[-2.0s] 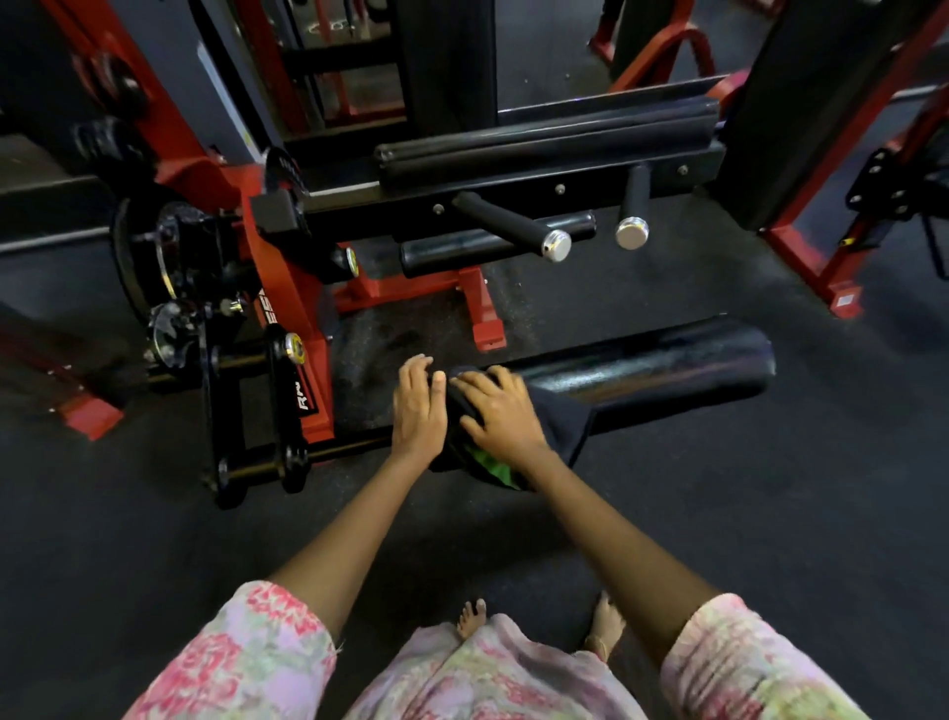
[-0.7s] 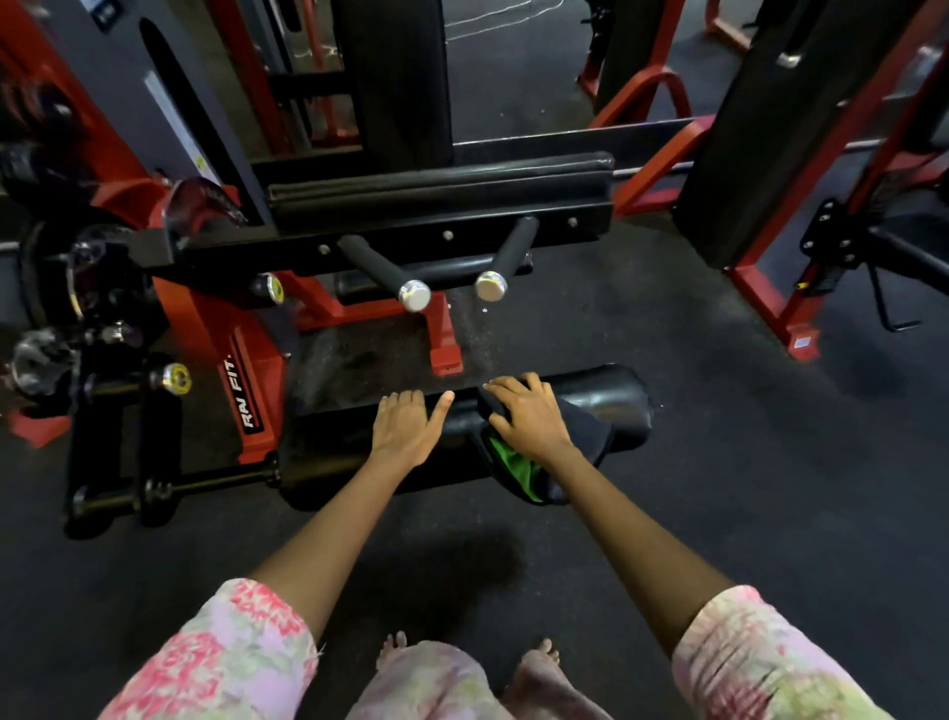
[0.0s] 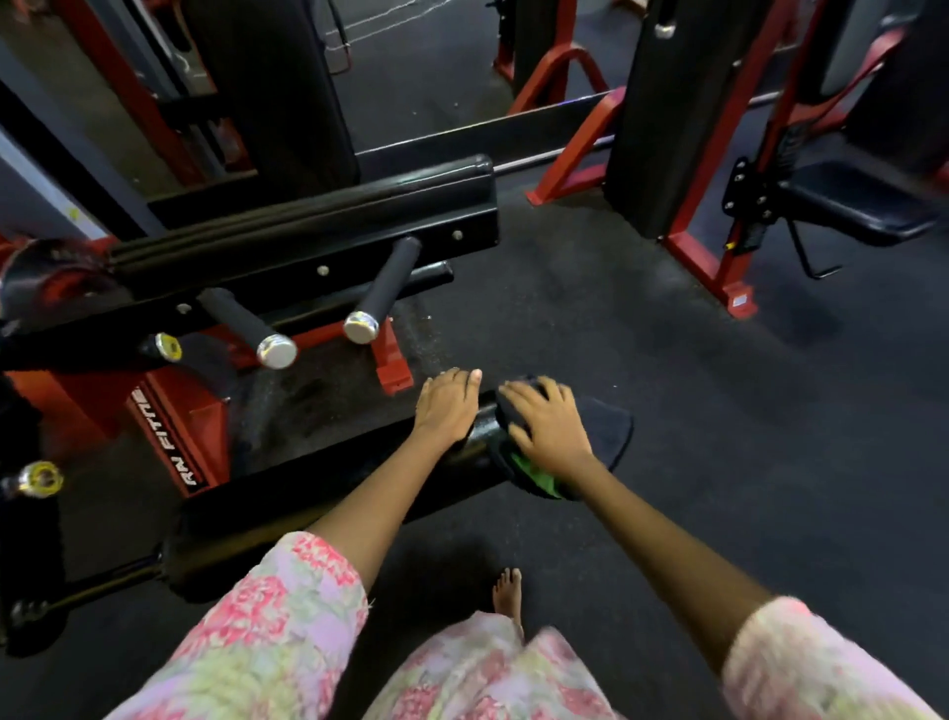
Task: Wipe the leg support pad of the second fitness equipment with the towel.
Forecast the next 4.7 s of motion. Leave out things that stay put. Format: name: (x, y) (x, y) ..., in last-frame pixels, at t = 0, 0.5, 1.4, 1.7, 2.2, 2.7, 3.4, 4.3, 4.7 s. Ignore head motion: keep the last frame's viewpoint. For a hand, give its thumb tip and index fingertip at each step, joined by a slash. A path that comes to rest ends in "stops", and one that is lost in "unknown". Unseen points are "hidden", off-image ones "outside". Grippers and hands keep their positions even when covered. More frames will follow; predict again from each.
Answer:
dark gray and green towel: (565, 436) (558, 415) (555, 417) (565, 423) (518, 441) (455, 463) (432, 471) (544, 435) (549, 434)
left hand: (473, 376)/(464, 377) (471, 384)/(462, 402) (490, 449)/(468, 429) (485, 451)/(476, 428) (380, 472)/(376, 452) (290, 493)/(287, 474) (301, 505)/(266, 478) (443, 471)/(420, 426) (481, 465)/(461, 420)
right hand: (512, 424)/(508, 395) (503, 371)/(512, 371) (494, 381)/(502, 378) (508, 403)/(510, 381) (445, 465)/(447, 425) (382, 480)/(372, 435) (365, 512)/(339, 467) (485, 447)/(460, 409) (489, 443)/(468, 404)

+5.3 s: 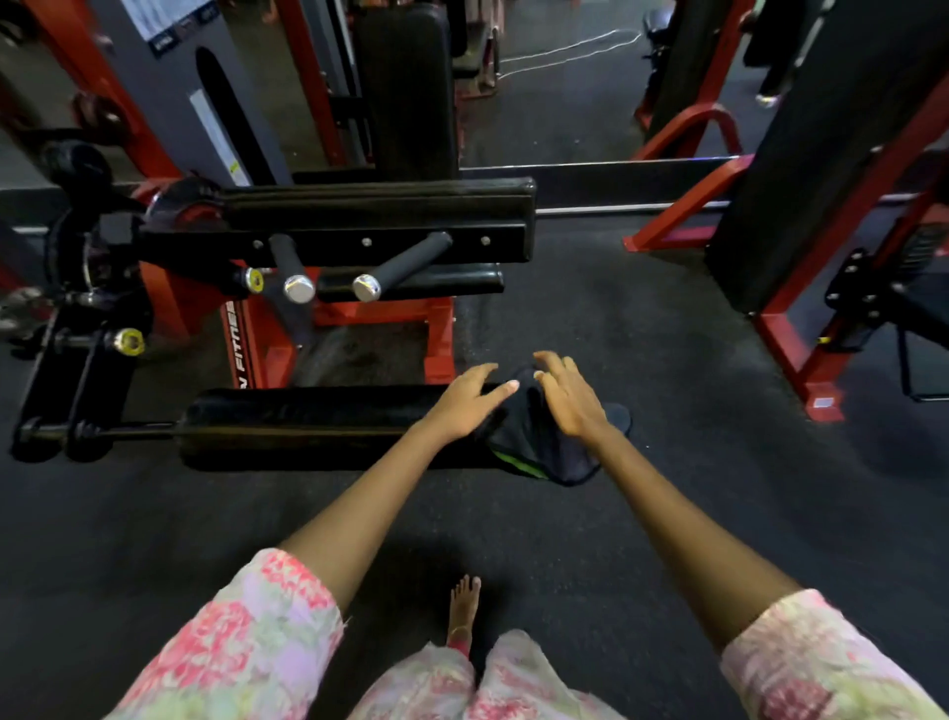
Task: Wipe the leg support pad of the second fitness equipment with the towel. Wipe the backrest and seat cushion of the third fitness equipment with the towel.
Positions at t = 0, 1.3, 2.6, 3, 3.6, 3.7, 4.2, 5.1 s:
dark gray and green towel: (543, 428) (636, 190) (475, 136) (420, 157) (460, 164) (478, 157) (494, 163) (475, 175)
left hand: (510, 388)/(493, 369) (609, 196)/(603, 188) (456, 124)/(443, 131) (409, 150)/(405, 167) (476, 142)/(476, 173) (501, 143)/(507, 161) (539, 150)/(545, 162) (511, 170)/(504, 200)
right hand: (534, 375)/(531, 360) (649, 168)/(645, 170) (464, 111)/(462, 119) (406, 144)/(413, 149) (436, 157)/(430, 169) (458, 146)/(447, 152) (512, 152)/(495, 170) (509, 174)/(502, 184)

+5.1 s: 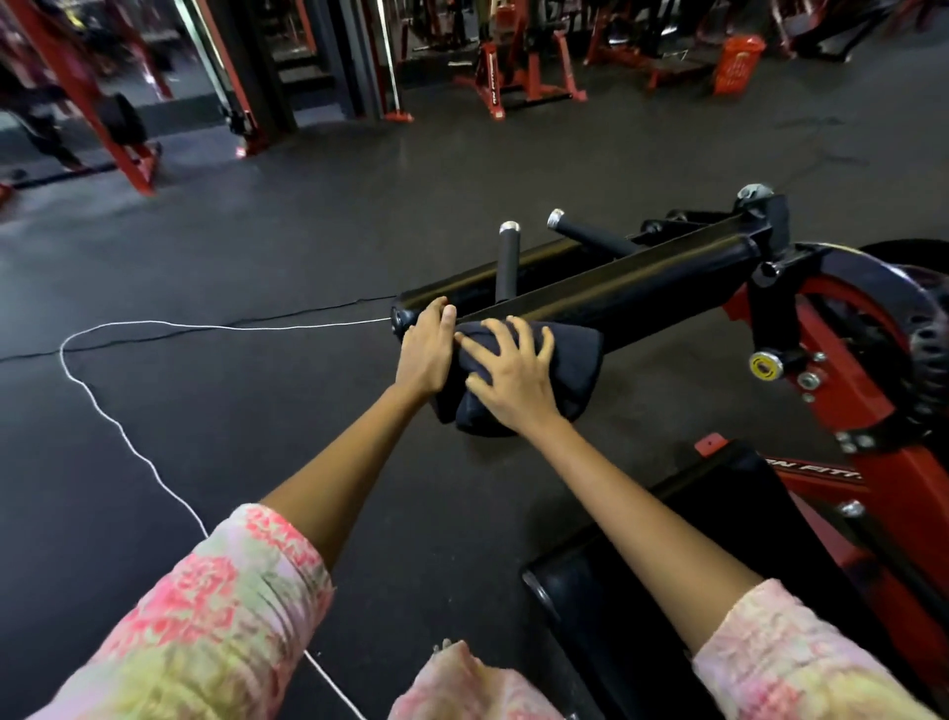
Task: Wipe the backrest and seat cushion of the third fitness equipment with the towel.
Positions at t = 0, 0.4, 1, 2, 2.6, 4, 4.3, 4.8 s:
dark gray and green towel: (525, 376) (530, 372) (605, 348) (645, 333) (684, 317) (716, 300) (690, 322) (684, 322)
left hand: (444, 308)/(443, 301) (457, 312)/(440, 306) (518, 311)/(500, 282) (611, 307)/(593, 258) (625, 320)/(614, 266) (669, 307)/(663, 260) stops
right hand: (471, 375)/(465, 341) (475, 371)/(471, 342) (569, 329)/(564, 298) (609, 322)/(607, 289) (652, 289)/(653, 262) (718, 270)/(733, 251) (688, 290)/(702, 285) (725, 294)/(731, 299)

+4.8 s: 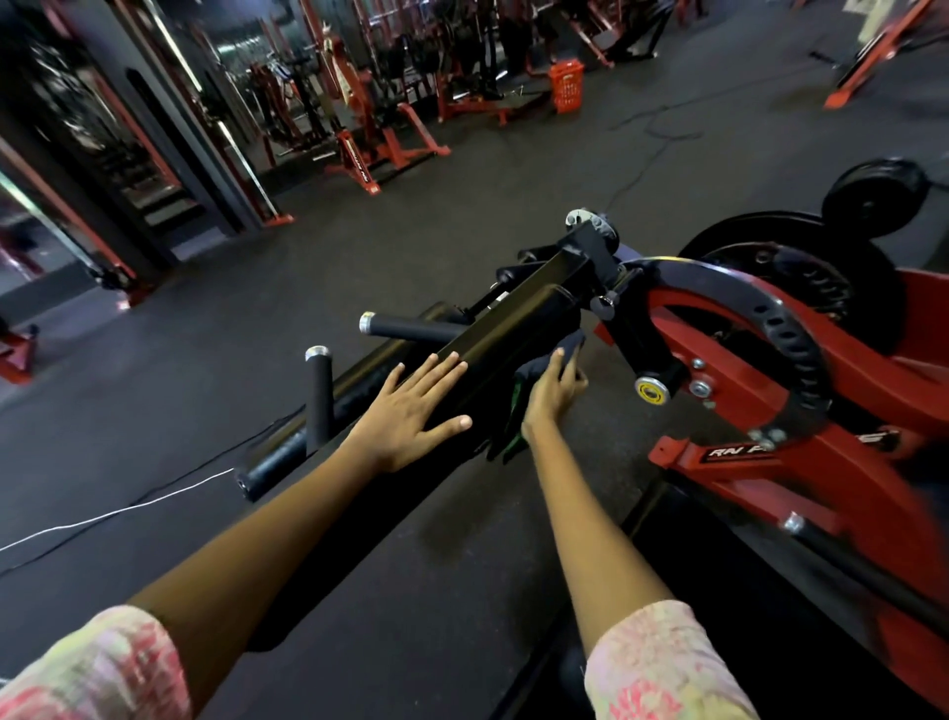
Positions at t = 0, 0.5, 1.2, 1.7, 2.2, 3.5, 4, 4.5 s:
dark gray and green towel: (534, 392) (545, 392) (532, 394) (510, 417) (422, 498) (308, 624) (286, 657) (268, 691)
left hand: (469, 418)/(464, 356) (469, 414)/(465, 356) (461, 410)/(463, 358) (445, 436)/(446, 377) (328, 535)/(348, 459) (192, 571)/(245, 513) (195, 577)/(246, 517) (202, 577)/(252, 521)
right hand: (559, 352)/(573, 349) (546, 350)/(560, 337) (537, 356)/(551, 343) (498, 380)/(513, 364) (399, 474)/(413, 446) (276, 622)/(302, 577) (251, 639)/(281, 598) (245, 658)/(283, 612)

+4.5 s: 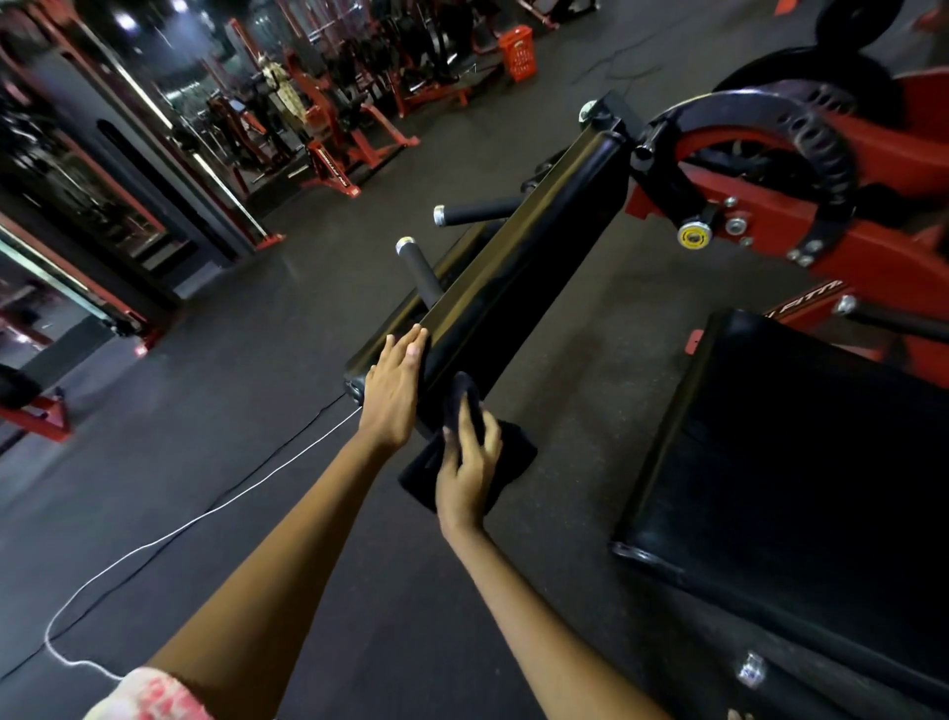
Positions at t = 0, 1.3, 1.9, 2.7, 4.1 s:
dark gray and green towel: (467, 450) (529, 341) (532, 342) (550, 308) (721, 566)
left hand: (411, 343)/(422, 326) (464, 290)/(475, 284) (495, 242)/(495, 220) (495, 237)/(480, 217) (667, 568)/(672, 517)
right hand: (444, 426)/(461, 395) (516, 320)/(531, 304) (516, 320)/(525, 308) (510, 283)/(502, 264) (734, 532)/(724, 534)

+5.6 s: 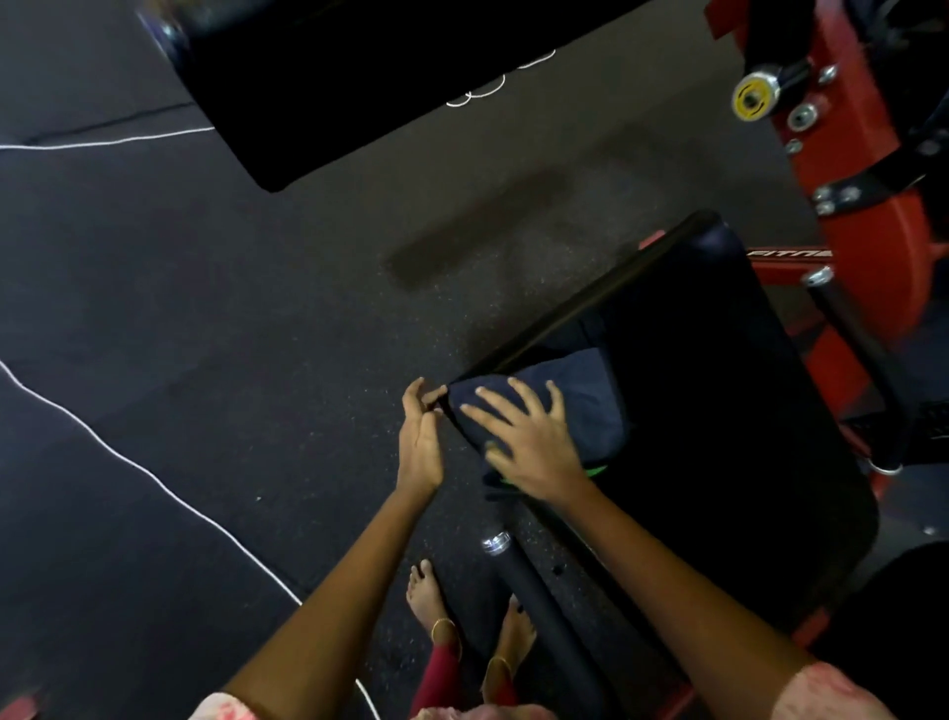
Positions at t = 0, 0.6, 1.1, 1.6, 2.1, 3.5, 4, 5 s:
dark gray and green towel: (541, 419) (592, 379) (608, 356) (650, 328) (719, 281) (747, 324) (696, 331) (653, 416)
left hand: (435, 408)/(427, 379) (436, 378)/(434, 371) (520, 336)/(489, 319) (571, 287)/(542, 270) (635, 280)/(607, 255) (635, 276)/(610, 251) (634, 272)/(611, 250) (592, 253)/(592, 248)
right hand: (486, 447)/(469, 407) (522, 368)/(516, 335) (530, 336)/(527, 307) (580, 323)/(571, 297) (655, 255)/(654, 230) (694, 272)/(717, 248) (638, 305)/(644, 273) (603, 393)/(603, 358)

